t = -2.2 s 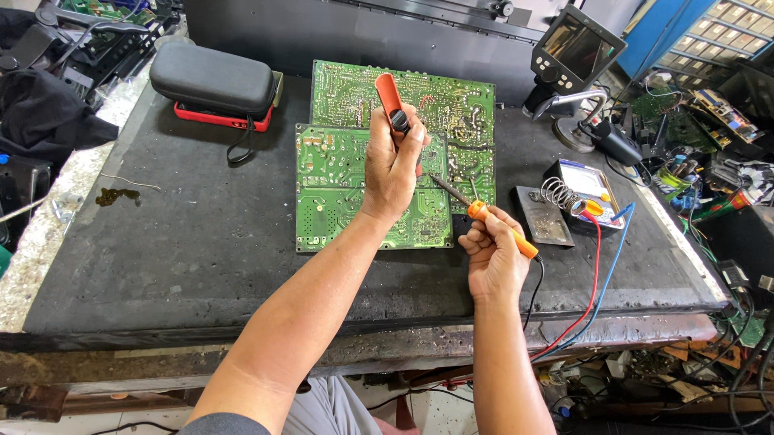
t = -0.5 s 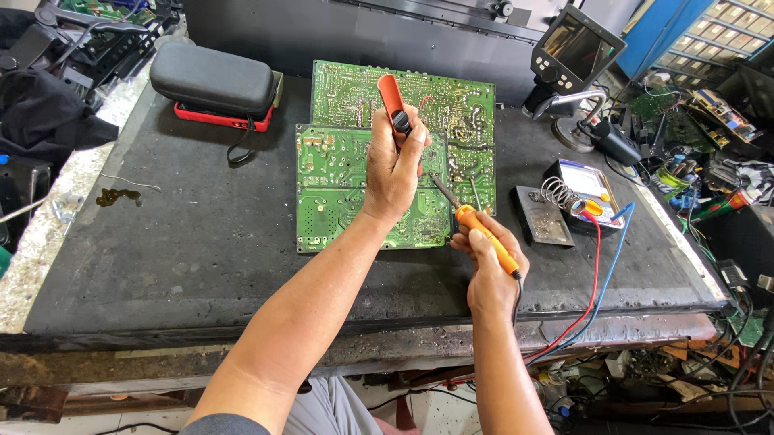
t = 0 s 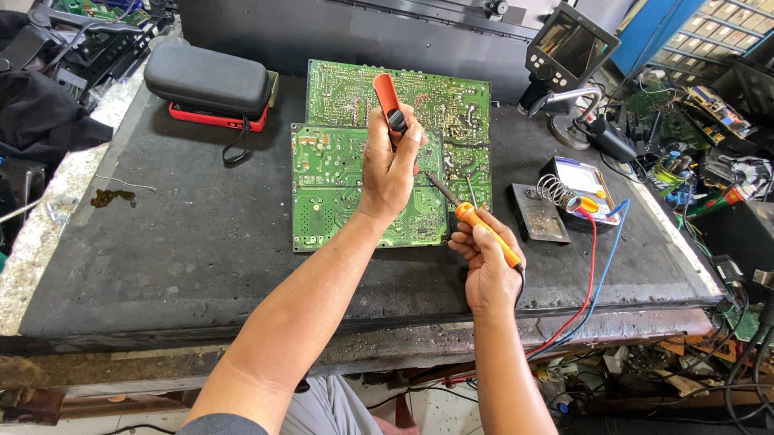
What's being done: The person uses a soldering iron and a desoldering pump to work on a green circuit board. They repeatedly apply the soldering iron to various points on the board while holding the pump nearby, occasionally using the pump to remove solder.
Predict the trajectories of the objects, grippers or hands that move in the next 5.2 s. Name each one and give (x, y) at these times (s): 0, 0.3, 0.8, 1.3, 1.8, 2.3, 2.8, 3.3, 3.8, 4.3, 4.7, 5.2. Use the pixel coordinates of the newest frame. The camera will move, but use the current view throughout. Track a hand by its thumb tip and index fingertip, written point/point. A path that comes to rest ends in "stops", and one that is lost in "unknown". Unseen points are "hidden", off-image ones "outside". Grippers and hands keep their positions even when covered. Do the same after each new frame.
red and black desoldering pump: (395, 121) (397, 121) (401, 104) (418, 103) (478, 139) (410, 212) (400, 202) (404, 174) (417, 97) (418, 103) (416, 107) (412, 108)
small dark pump nozzle: hidden hidden hidden hidden hidden (426, 283) (418, 277) (440, 237) hidden hidden hidden hidden
left hand: (415, 126)/(413, 114) (416, 128)/(414, 114) (421, 112)/(416, 99) (434, 113)/(432, 101) (486, 152)/(481, 152) (398, 171)/(423, 211) (398, 171)/(413, 174) (415, 160)/(420, 152) (437, 103)/(430, 84) (436, 111)/(433, 95) (434, 115)/(432, 100) (430, 118)/(429, 104)
right hand: (477, 229)/(479, 212) (476, 230)/(480, 212) (475, 227)/(479, 210) (475, 228)/(480, 211) (497, 234)/(497, 219) (485, 227)/(486, 212) (481, 225)/(482, 211) stops

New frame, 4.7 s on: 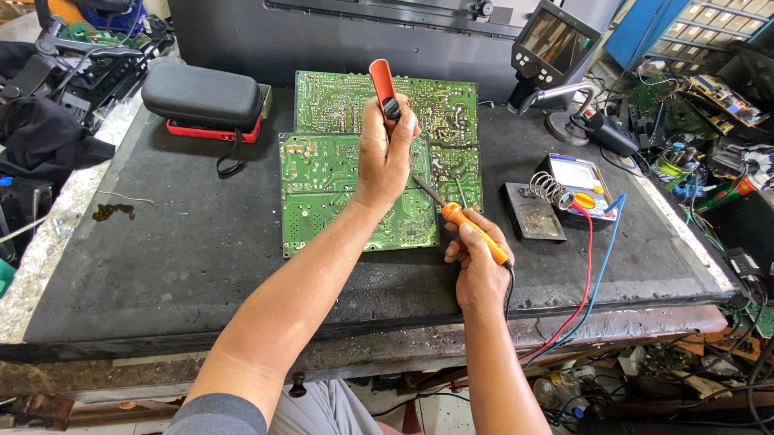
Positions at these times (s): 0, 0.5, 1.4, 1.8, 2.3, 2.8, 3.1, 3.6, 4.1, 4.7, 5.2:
orange soldering iron: (464, 222) (465, 222) (460, 223) (458, 224) (454, 224) (452, 223) (454, 223) (482, 226) (480, 227) (509, 237) (636, 228)
red and black desoldering pump: (391, 110) (387, 112) (385, 113) (388, 114) (389, 116) (387, 114) (395, 116) (380, 141) (386, 243) (368, 205) (304, 252)
small dark pump nozzle: hidden hidden hidden hidden hidden hidden hidden hidden (391, 319) (400, 336) (400, 336)
left hand: (408, 117)/(407, 102) (405, 120)/(404, 107) (403, 123)/(403, 108) (402, 119)/(401, 105) (402, 121)/(404, 111) (403, 123)/(404, 109) (412, 125)/(413, 111) (398, 142)/(408, 146) (381, 216)/(404, 230) (370, 185)/(378, 176) (289, 220)/(307, 223)
right hand: (463, 227)/(467, 211) (465, 225)/(467, 211) (460, 228)/(465, 213) (457, 229)/(464, 213) (456, 227)/(462, 212) (456, 226)/(461, 213) (457, 227)/(463, 212) (484, 228)/(486, 214) (475, 224)/(477, 210) (508, 234)/(508, 226) (642, 212)/(634, 223)

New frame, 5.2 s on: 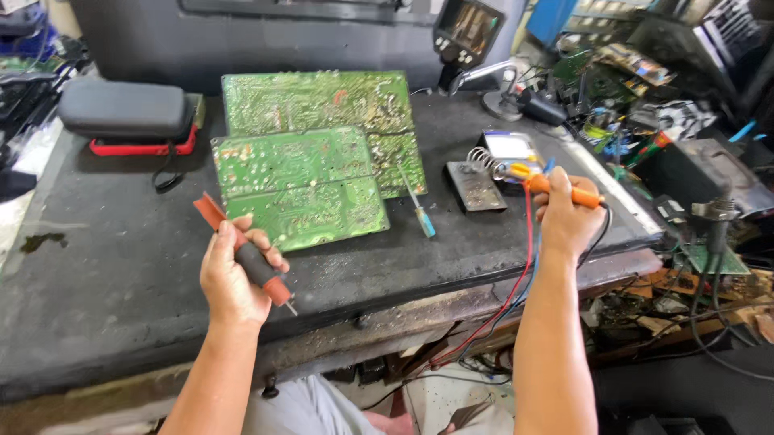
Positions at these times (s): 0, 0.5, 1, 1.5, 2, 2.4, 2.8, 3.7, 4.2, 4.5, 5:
orange soldering iron: (550, 186) (501, 199) stops
red and black desoldering pump: (247, 254) (243, 251) (239, 252) (236, 250) (288, 289) (315, 299) (302, 289) (289, 260) (294, 261) (301, 254) (270, 221)
small dark pump nozzle: (360, 321) (360, 321) (365, 327) (385, 325) (367, 335) (367, 334) (372, 328) (354, 311) (347, 294) (344, 284) (337, 265)
left hand: (225, 224)/(246, 225) (211, 226)/(237, 224) (209, 227)/(235, 226) (206, 228)/(233, 227) (295, 269)/(298, 269) (340, 293)/(343, 295) (309, 264)/(314, 280) (291, 228)/(298, 256) (295, 228)/(301, 259) (311, 232)/(318, 259) (274, 206)/(289, 212)
right hand: (558, 172)/(553, 183) (489, 196)/(476, 196) (348, 331)/(369, 323) (370, 328)/(379, 315) (369, 345)/(366, 322) (370, 341)/(365, 320) (357, 338)/(363, 309) (363, 308)/(361, 309) (358, 323)/(365, 304) (376, 282)/(370, 326) (468, 244)/(460, 235)

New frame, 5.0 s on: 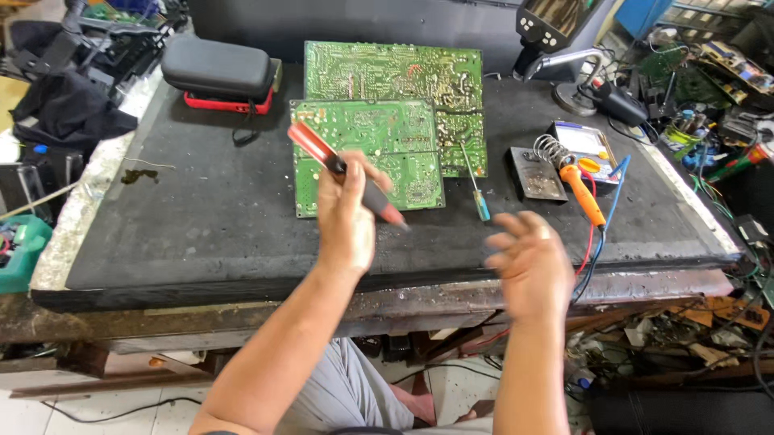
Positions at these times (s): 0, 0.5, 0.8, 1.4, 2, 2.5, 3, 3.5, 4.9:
orange soldering iron: (576, 184) (584, 182) (614, 212) (495, 171) (475, 170) (475, 171) (477, 168) (488, 134) (524, 167)
red and black desoldering pump: (348, 175) (378, 149) (383, 104) (406, 42) (389, 54) (392, 60) (397, 65) (398, 64) (400, 90)
small dark pump nozzle: (404, 226) (403, 216) (408, 176) (424, 113) (411, 119) hidden hidden hidden hidden
left hand: (355, 161)/(366, 170) (359, 108)/(397, 148) (401, 97)/(398, 102) (423, 37)/(424, 43) (405, 52)/(405, 50) (409, 59)/(408, 60) (413, 65)/(414, 66) (415, 66)/(415, 66) (422, 103)/(429, 100)
right hand: (532, 228)/(524, 219) (599, 194)/(602, 186) (619, 195)/(629, 219) (500, 176)/(506, 177) (484, 177)/(485, 173) (487, 176)/(484, 174) (485, 172)/(486, 170) (493, 135)/(493, 133) (533, 171)/(535, 164)

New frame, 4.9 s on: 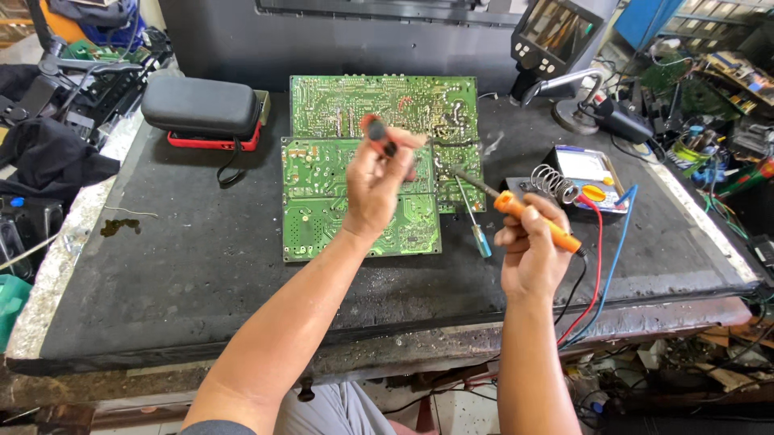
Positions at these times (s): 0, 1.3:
orange soldering iron: (520, 211) (490, 221)
left hand: (406, 152)/(413, 147) (383, 123)/(384, 120)
right hand: (530, 210)/(532, 201) (499, 224)/(497, 209)

